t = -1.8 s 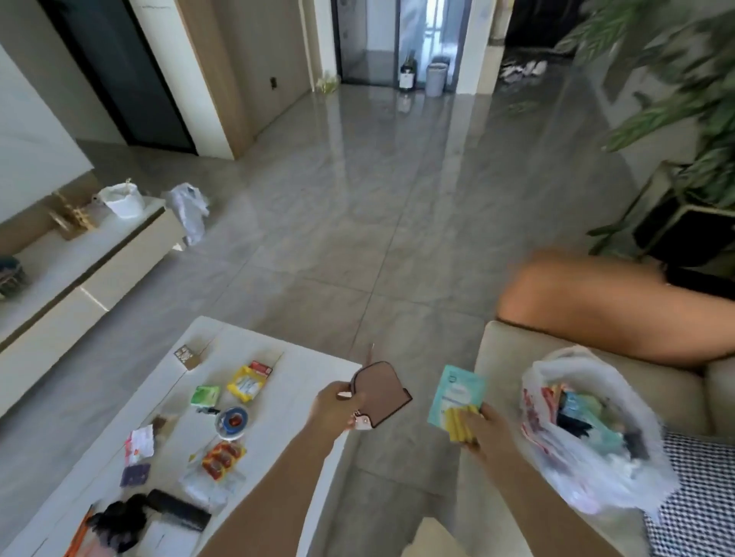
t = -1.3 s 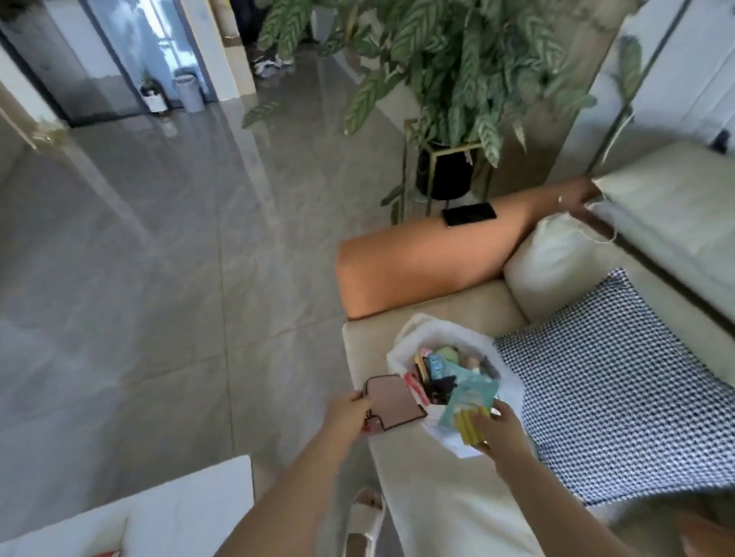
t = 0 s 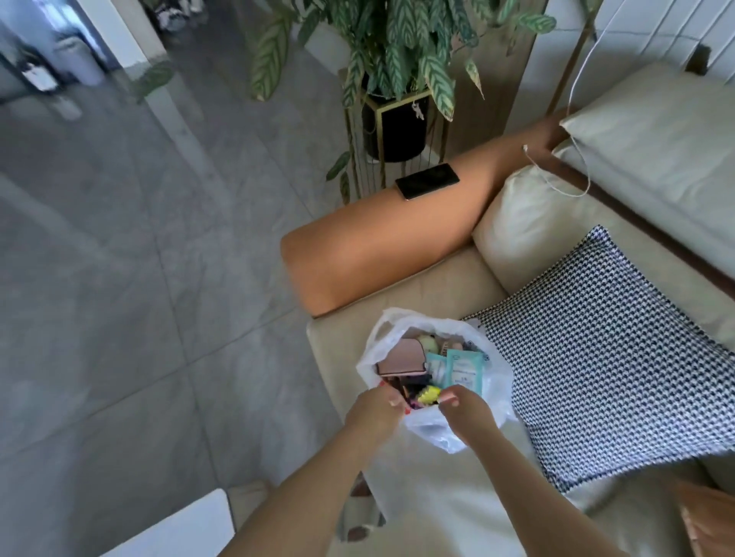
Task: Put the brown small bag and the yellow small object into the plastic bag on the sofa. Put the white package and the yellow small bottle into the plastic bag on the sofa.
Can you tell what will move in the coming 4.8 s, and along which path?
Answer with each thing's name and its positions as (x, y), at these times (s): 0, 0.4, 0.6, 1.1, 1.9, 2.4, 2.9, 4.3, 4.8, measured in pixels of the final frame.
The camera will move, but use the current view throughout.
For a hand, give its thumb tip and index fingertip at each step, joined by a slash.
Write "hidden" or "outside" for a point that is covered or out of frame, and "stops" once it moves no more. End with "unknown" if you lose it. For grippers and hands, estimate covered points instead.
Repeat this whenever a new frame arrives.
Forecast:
left hand: (401, 404)/(404, 409) (330, 531)/(334, 528) outside outside outside outside outside outside outside
right hand: (446, 403)/(438, 397) (372, 496)/(372, 482) outside/(317, 540) outside outside outside outside outside outside

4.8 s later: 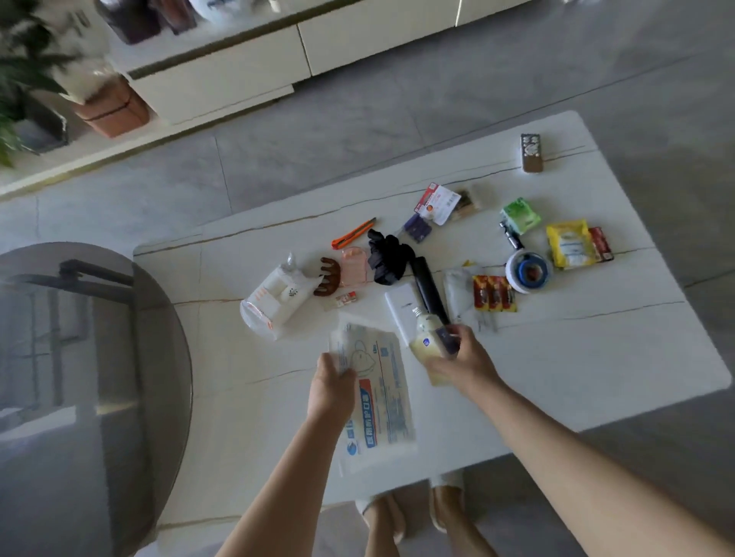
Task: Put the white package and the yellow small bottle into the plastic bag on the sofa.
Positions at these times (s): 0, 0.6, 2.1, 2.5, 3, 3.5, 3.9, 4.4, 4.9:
flat white face mask packets: (373, 393) (528, 395) outside outside outside outside stops
small pale bottle with blue label: (433, 331) (733, 420) outside outside outside outside outside stops
small pale yellow pack: (431, 355) (712, 464) outside outside outside outside hidden hidden hidden
left hand: (345, 366)/(344, 365) (530, 381)/(521, 370) unknown
right hand: (422, 354)/(438, 329) (725, 477)/(730, 432) unknown

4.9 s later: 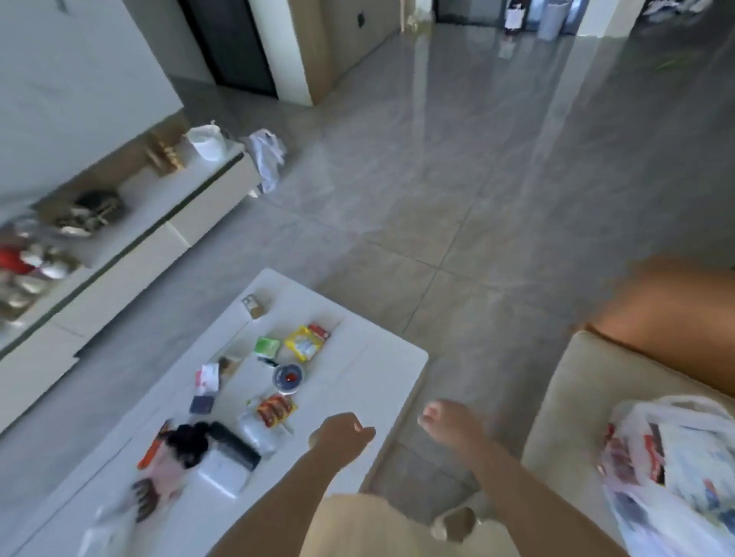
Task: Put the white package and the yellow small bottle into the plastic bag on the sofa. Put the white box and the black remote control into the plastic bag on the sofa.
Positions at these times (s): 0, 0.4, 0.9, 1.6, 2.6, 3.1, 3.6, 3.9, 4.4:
white power bank: (224, 471) (224, 471) (224, 471) (224, 471) (211, 479) (218, 450) (329, 399) (456, 372) (646, 400)
black remote control: (234, 446) (234, 446) (234, 446) (234, 446) (239, 445) (263, 422) (408, 391) (535, 402) (706, 460)
left hand: (373, 425)/(361, 432) (208, 516)/(201, 535) (191, 518)/(198, 532) (213, 477)/(188, 471) (201, 480)/(208, 489) (200, 446)/(218, 448) (328, 405)/(331, 395) (465, 377)/(460, 374) (645, 403)/(642, 403)
right hand: (428, 415)/(431, 432) (272, 472)/(289, 475) (238, 452)/(249, 453) (225, 456)/(224, 440) (228, 440)/(229, 448) (256, 421)/(249, 423) (398, 405)/(396, 399) (531, 416)/(528, 410) (711, 475)/(700, 462)

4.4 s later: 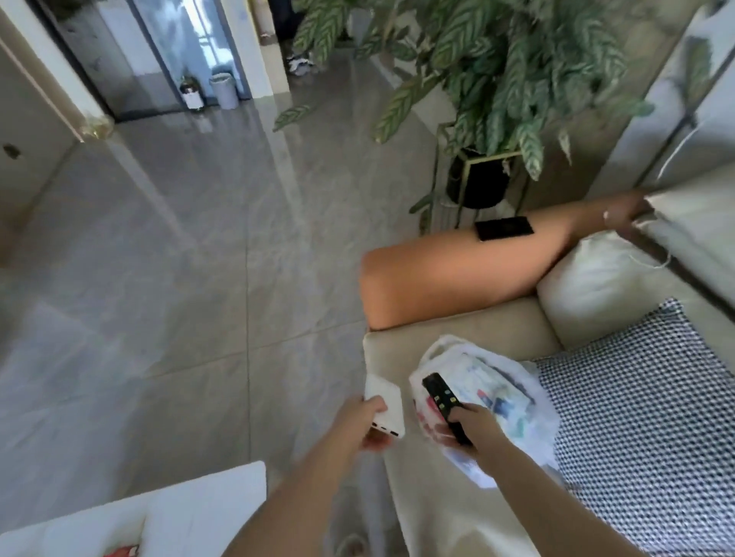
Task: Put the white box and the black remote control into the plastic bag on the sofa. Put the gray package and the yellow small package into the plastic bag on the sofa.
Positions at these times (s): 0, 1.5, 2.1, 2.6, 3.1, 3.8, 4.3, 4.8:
white power bank: (385, 405) (483, 375) stops
black remote control: (448, 409) (501, 385) stops
left hand: (385, 409)/(384, 409) (463, 401)/(473, 401) (352, 481)/(355, 489) outside outside outside outside outside
right hand: (450, 424)/(443, 416) (494, 407)/(493, 403) (391, 450)/(384, 453) outside outside outside outside outside

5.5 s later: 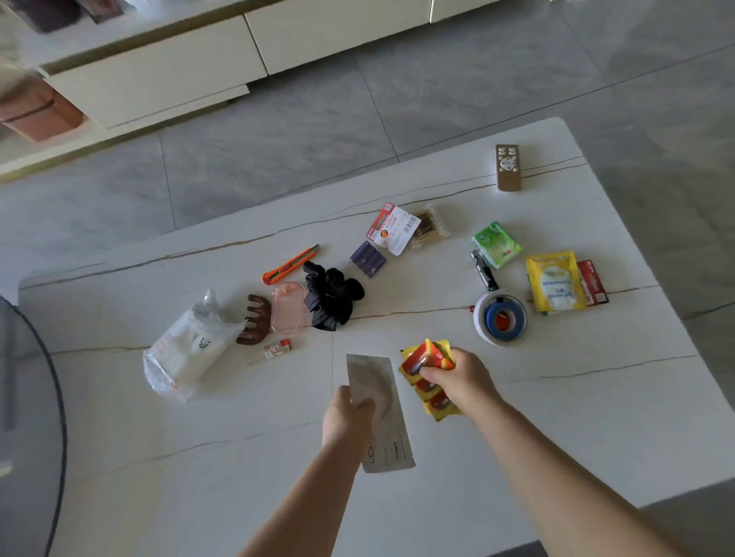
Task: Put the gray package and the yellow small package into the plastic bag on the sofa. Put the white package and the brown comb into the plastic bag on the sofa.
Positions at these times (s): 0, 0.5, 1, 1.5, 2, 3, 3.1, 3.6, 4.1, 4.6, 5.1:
gray sachet: (380, 412) (490, 497) outside hidden hidden outside outside outside outside hidden hidden
yellow and red sachets: (433, 378) (616, 548) hidden hidden hidden outside outside outside outside hidden hidden
left hand: (363, 402)/(360, 392) (501, 534)/(476, 462) unknown
right hand: (419, 363)/(431, 358) outside/(630, 527) unknown

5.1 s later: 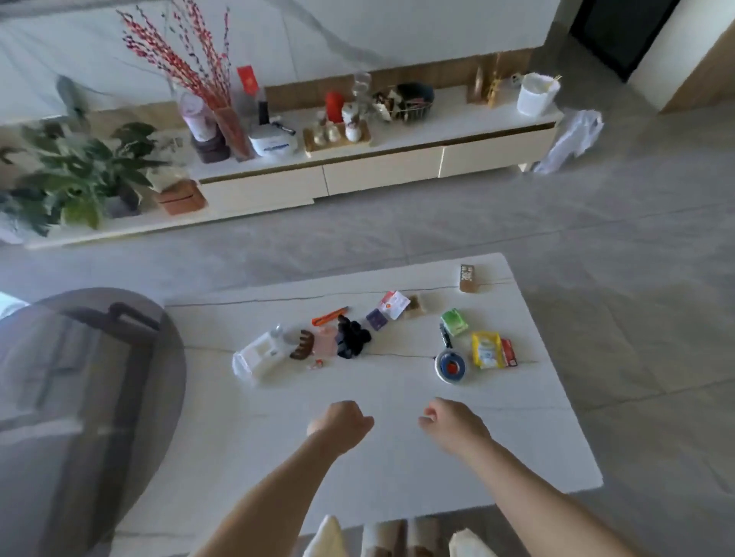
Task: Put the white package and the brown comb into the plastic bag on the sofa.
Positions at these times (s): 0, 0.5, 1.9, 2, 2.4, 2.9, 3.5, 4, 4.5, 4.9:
white soft tissue package: (263, 354) (263, 354) (268, 353) (268, 353) (270, 356) (272, 397) (294, 397) (358, 406) (486, 472) outside
brown wide-tooth comb: (303, 345) (303, 345) (303, 345) (303, 345) (302, 347) (301, 373) (351, 380) (416, 414) outside outside
small clear tube with red label: (317, 364) (317, 364) hidden hidden (294, 364) (300, 384) (377, 374) (469, 447) outside outside
left hand: (368, 416)/(359, 422) (321, 409)/(317, 423) (272, 354)/(252, 333) (273, 355)/(254, 342) (277, 357)/(254, 347) (275, 389)/(258, 396) (300, 375)/(292, 380) (357, 406)/(357, 398) (507, 496)/(501, 463) outside
right hand: (423, 415)/(429, 415) (355, 391)/(368, 396) (315, 386)/(308, 373) (310, 375)/(308, 362) (303, 356)/(300, 341) (298, 378)/(300, 367) (353, 385)/(355, 384) (414, 438)/(421, 435) outside outside

